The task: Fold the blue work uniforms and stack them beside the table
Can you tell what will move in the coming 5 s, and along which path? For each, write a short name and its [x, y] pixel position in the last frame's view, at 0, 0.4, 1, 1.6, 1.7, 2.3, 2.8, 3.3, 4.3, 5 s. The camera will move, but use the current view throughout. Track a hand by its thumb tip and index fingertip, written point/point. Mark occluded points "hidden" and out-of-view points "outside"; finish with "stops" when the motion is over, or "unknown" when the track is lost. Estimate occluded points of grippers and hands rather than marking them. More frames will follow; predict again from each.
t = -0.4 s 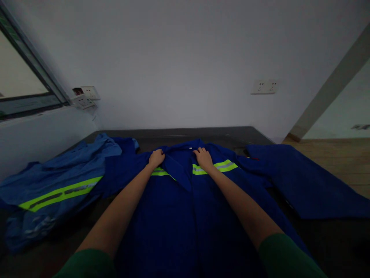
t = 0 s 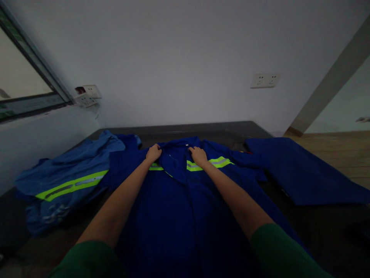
blue work shirt with reflective stripes: [190, 201] [195, 201] [195, 199] [195, 199] [193, 197] [192, 194] [190, 193] [191, 195] [191, 193] [193, 188]
left hand: [161, 150]/[161, 148] [172, 141]/[174, 133] [186, 151]/[192, 147] [188, 147]/[188, 146] [188, 147]/[188, 145] [190, 149]/[190, 146] [190, 153]/[192, 147] [190, 152]/[191, 146] [192, 139]/[192, 137] [200, 138]/[200, 132]
right hand: [193, 152]/[189, 149] [208, 143]/[202, 141] [206, 132]/[203, 131] [195, 145]/[193, 143] [194, 147]/[193, 145] [194, 144]/[193, 142] [196, 143]/[195, 138] [249, 156]/[246, 148] [276, 151]/[276, 149] [271, 153]/[271, 145]

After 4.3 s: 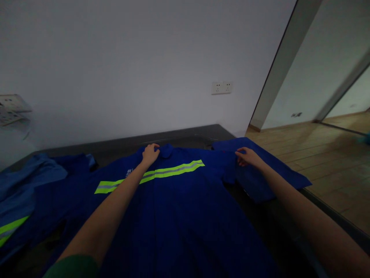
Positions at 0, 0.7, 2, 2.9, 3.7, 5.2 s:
blue work shirt with reflective stripes: [159, 215] [162, 208] [159, 208] [159, 209] [159, 209] [162, 208]
left hand: [158, 151]/[159, 148] [169, 147]/[169, 141] unknown
right hand: [235, 152]/[236, 150] [232, 155]/[232, 147] [228, 153]/[227, 148] [233, 153]/[231, 149] [189, 150]/[187, 150] [169, 147]/[169, 146]

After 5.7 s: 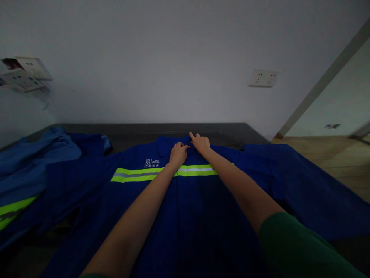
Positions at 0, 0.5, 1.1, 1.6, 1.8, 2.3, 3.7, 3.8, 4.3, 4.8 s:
blue work shirt with reflective stripes: [178, 208] [177, 206] [174, 208] [176, 206] [175, 207] [176, 207] [178, 213] [178, 213] [177, 216] [172, 211]
left hand: [186, 150]/[190, 147] [191, 142]/[191, 143] [193, 142]/[191, 145] [193, 146]/[185, 147] [192, 145]/[185, 147] [191, 144]/[185, 149] [171, 151]/[173, 143] [153, 152]/[157, 144] [67, 170]/[55, 165] [60, 169]/[49, 165]
right hand: [192, 141]/[192, 134] [198, 145]/[199, 143] [195, 145]/[199, 141] [196, 138]/[196, 139] [192, 139]/[194, 140] [194, 139]/[196, 139] [184, 145]/[184, 137] [176, 154]/[175, 146] [157, 158]/[158, 150] [146, 161]/[149, 152]

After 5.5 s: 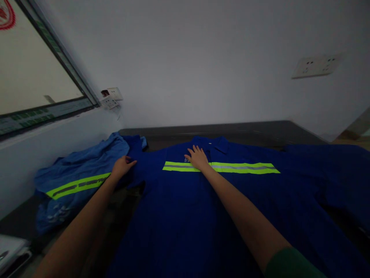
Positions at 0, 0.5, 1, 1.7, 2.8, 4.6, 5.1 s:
blue work shirt with reflective stripes: [209, 201] [210, 200] [211, 200] [211, 205] outside outside outside
left hand: [134, 161]/[131, 160] [130, 150]/[129, 150] [135, 150]/[130, 149] [131, 171]/[135, 161] outside outside unknown

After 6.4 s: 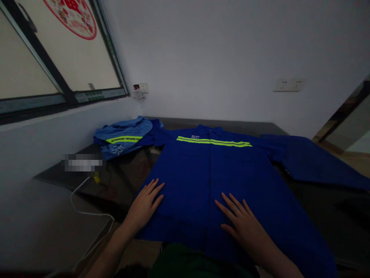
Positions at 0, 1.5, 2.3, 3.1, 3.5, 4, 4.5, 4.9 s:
blue work shirt with reflective stripes: [209, 176] [205, 175] [204, 169] [221, 175] [233, 176] [235, 178] stops
left hand: [161, 196]/[164, 183] [131, 215]/[133, 213] [140, 151]/[140, 152] [182, 129]/[183, 131] [209, 135]/[209, 136] [214, 142]/[214, 141] [214, 142]/[213, 142] [217, 147]/[217, 147]
right hand: [222, 220]/[214, 201] [142, 207]/[142, 200] [154, 195]/[147, 196] [185, 221]/[191, 223] [203, 232]/[205, 235] [214, 239]/[209, 239] [216, 243]/[211, 245] [210, 245]/[206, 244]

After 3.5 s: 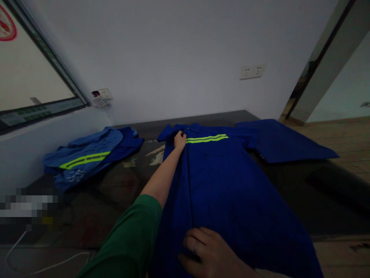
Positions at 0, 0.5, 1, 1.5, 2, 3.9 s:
blue work shirt with reflective stripes: [211, 176] [214, 177] [214, 178] [213, 178] [204, 190] [203, 162]
left hand: [184, 135]/[185, 136] [191, 141]/[191, 140] [191, 141]/[191, 141] [194, 146]/[195, 146] outside [168, 130]/[171, 128]
right hand: [181, 259]/[183, 261] [193, 265]/[189, 264] [194, 271]/[191, 273] [190, 273]/[185, 274] [194, 266]/[182, 271] [199, 185]/[191, 186]

